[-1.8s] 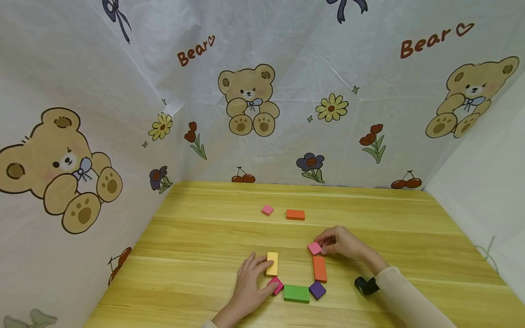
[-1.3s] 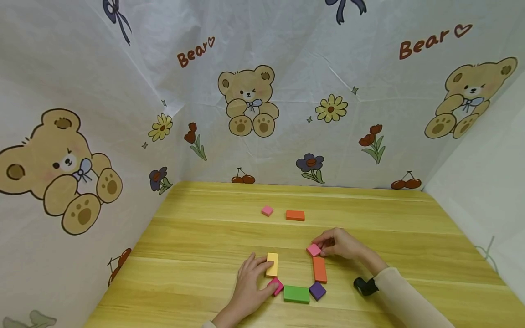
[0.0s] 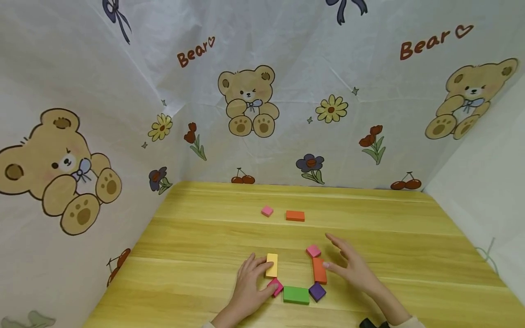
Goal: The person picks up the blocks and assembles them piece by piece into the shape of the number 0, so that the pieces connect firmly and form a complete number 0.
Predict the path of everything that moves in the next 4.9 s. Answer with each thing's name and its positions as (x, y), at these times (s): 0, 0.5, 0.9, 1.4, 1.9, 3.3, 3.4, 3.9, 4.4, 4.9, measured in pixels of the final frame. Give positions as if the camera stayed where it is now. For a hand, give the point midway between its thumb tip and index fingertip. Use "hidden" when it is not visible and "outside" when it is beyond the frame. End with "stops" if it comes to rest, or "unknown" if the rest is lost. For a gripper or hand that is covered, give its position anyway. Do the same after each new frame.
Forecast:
small pink square block: (267, 211) (267, 211) (267, 211) (267, 211) (267, 211) (268, 211) (268, 211) (268, 214) (271, 223) (276, 242)
left hand: (279, 276) (279, 276) (279, 276) (279, 276) (275, 265) (270, 211) (270, 211) (270, 215) (273, 225) (278, 243)
right hand: (328, 249) (321, 265) (319, 267) stops

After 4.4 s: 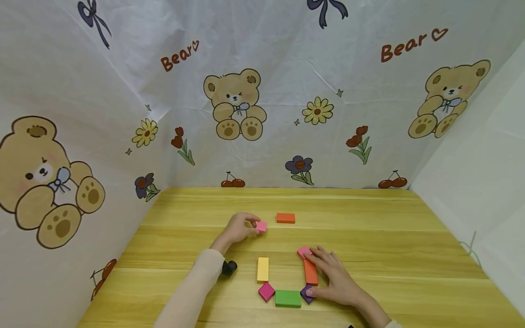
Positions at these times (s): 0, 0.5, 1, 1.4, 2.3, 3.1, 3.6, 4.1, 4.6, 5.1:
small pink square block: (261, 226) (266, 245) (267, 249) stops
left hand: (263, 227) (268, 246) (269, 251) (268, 252) (265, 244) (272, 262) (271, 269) stops

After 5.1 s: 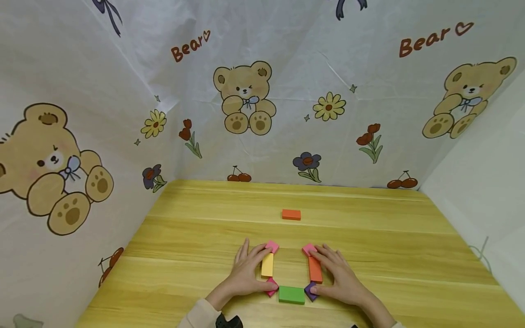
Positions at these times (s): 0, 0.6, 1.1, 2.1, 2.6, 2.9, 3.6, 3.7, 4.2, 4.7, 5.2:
orange rectangular block: (291, 214) (291, 214) (291, 214) (294, 219) (292, 232) (291, 239) (290, 242) stops
right hand: (313, 269) (315, 224) (303, 212) (304, 220) (302, 232) (301, 239) (299, 244) (299, 244) (304, 237) (313, 245) (311, 245)

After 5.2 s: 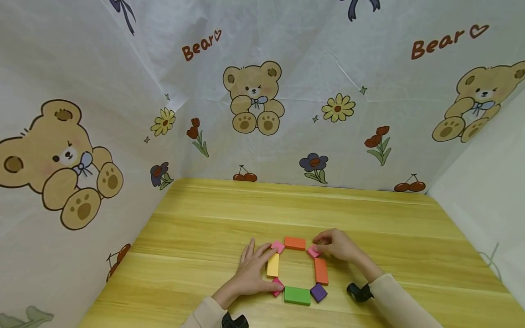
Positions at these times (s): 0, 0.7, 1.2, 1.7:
right hand: (317, 246) (329, 253) (331, 267) (330, 266)

